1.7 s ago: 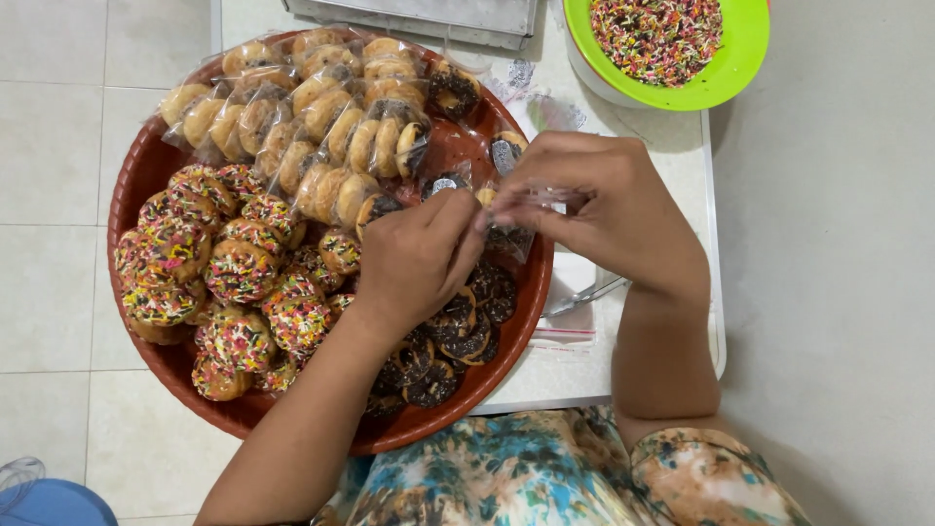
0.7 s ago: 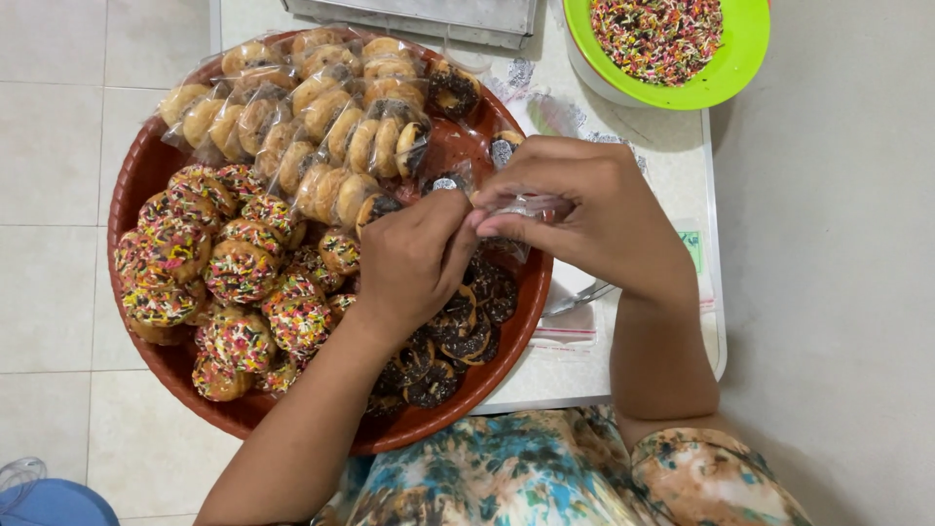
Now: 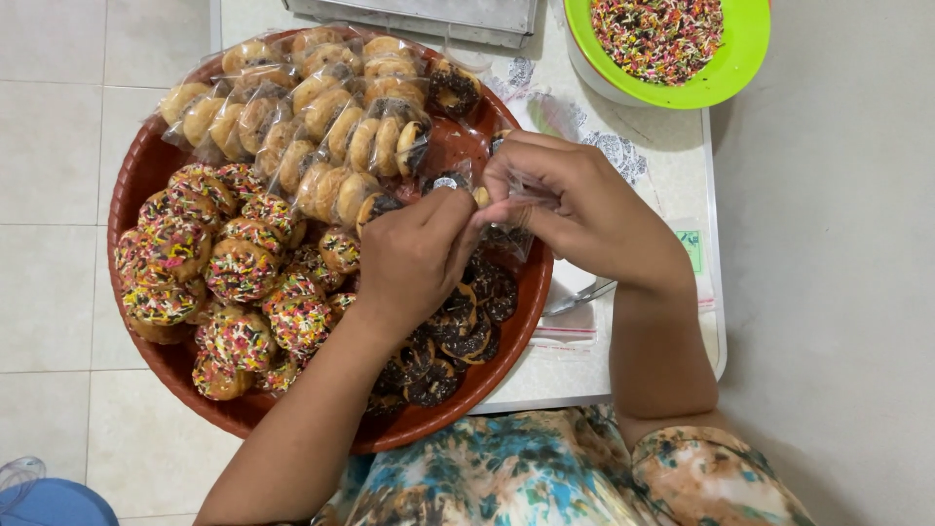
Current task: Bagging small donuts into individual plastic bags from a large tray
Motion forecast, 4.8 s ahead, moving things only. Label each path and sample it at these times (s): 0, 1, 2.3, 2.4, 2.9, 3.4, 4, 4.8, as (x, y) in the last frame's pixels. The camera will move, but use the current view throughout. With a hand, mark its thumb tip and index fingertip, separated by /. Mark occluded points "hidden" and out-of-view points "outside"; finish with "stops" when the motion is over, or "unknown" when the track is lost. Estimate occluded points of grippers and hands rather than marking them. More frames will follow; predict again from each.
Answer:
thin clear plastic seal strip: (529, 190) (679, 38) hidden hidden hidden hidden hidden (580, 139)
left hand: (484, 211)/(458, 230) (472, 222)/(454, 241) (462, 217)/(458, 234) stops
right hand: (477, 214)/(503, 212) (659, 33)/(627, 36) (549, 124)/(574, 136) (541, 120)/(564, 134) (548, 166)/(541, 153) (553, 179)/(538, 165) (545, 171)/(551, 142) (614, 131)/(581, 127)

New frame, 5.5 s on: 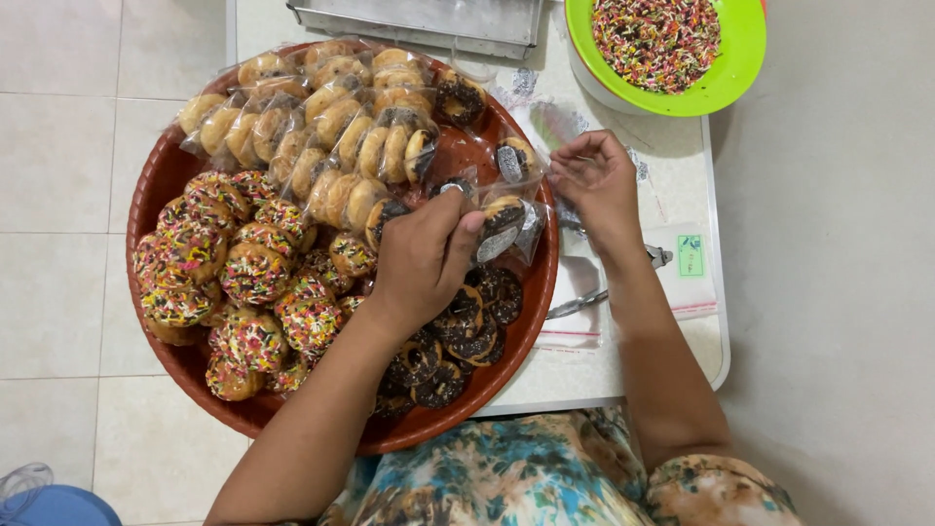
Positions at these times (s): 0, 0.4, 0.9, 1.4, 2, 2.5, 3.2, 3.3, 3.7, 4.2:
thin clear plastic seal strip: (576, 161) hidden hidden hidden (562, 171) (594, 144) hidden hidden hidden (563, 164)
right hand: (548, 178)/(572, 148) (572, 182)/(580, 157) (595, 168)/(599, 149) (562, 168)/(570, 149) (567, 150)/(574, 140) (577, 160)/(587, 137) (567, 150)/(562, 147) (568, 144)/(558, 146) (572, 137)/(556, 148) (574, 156)/(582, 130)

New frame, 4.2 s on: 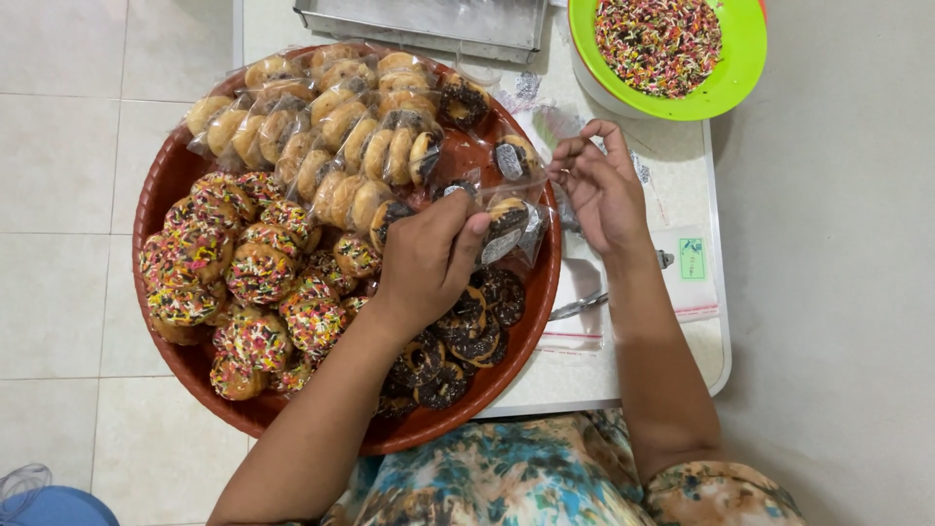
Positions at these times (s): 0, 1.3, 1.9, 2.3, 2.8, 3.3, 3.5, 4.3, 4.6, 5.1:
chocolate donut in clear bag with label: (507, 221) (506, 221) (506, 222) (507, 221) (507, 218) (500, 208) (500, 205) (497, 193) stops
thin clear plastic seal strip: (567, 167) (591, 151) hidden hidden hidden hidden hidden hidden hidden hidden
left hand: (481, 217)/(476, 236) (482, 217)/(474, 237) (483, 219)/(477, 238) (481, 216)/(478, 235) (478, 204)/(479, 213) (476, 192)/(470, 200) (472, 186)/(458, 202) (465, 181)/(462, 197) (462, 182)/(462, 195) (466, 181)/(464, 189)
right hand: (578, 159)/(587, 133) (581, 166)/(584, 142) (688, 119)/(666, 121) (542, 169)/(516, 178) (527, 193)/(522, 191) (525, 178)/(518, 173) stops

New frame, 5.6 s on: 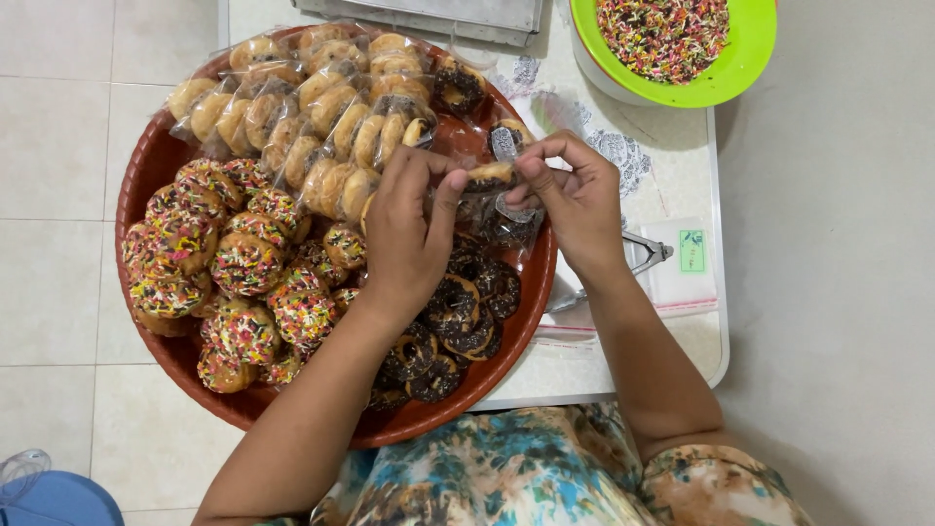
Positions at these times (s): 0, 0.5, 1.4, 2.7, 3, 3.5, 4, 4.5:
chocolate donut in clear bag with label: (491, 177) (487, 174) (487, 147) (510, 189) (500, 200) (542, 109) (479, 141) (478, 147)
left hand: (461, 172)/(457, 180) (459, 172)/(452, 181) (453, 174)/(449, 187) (434, 192)/(465, 133) (484, 188)/(492, 180) (468, 191)/(456, 202) (482, 215)/(466, 222) (477, 212)/(459, 222)
right hand: (529, 159)/(519, 164) (528, 156)/(519, 168) (532, 151)/(526, 164) (524, 185)/(519, 139) (508, 218)/(508, 174) (548, 112)/(562, 93) (477, 159)/(490, 115) (473, 84)/(484, 31)

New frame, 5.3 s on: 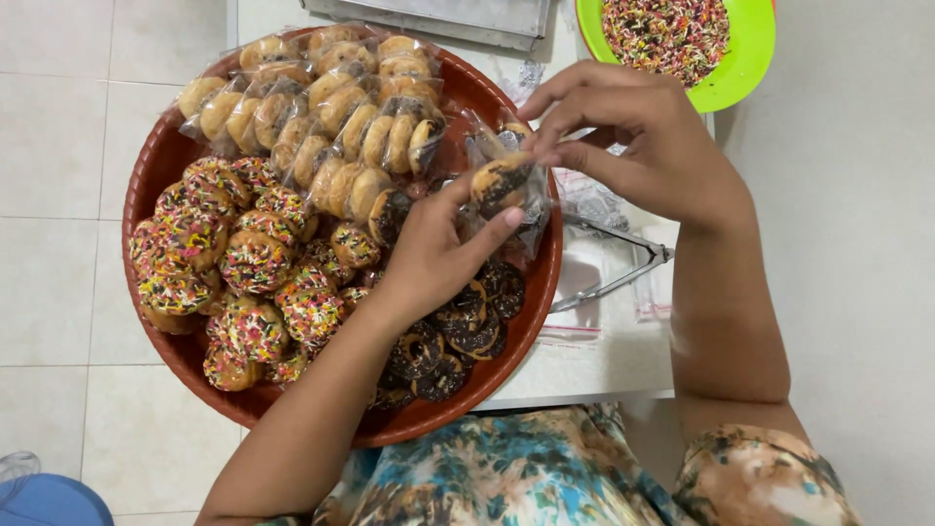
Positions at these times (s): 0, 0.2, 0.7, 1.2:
chocolate donut in clear bag: (501, 181) (497, 175) (482, 165) (484, 165)
left hand: (520, 216)/(519, 184) (508, 202)/(504, 174) (492, 181)/(473, 145) (493, 186)/(475, 140)
right hand: (536, 157)/(530, 151) (617, 136)/(605, 134) (617, 153)/(623, 136) (623, 151)/(631, 144)

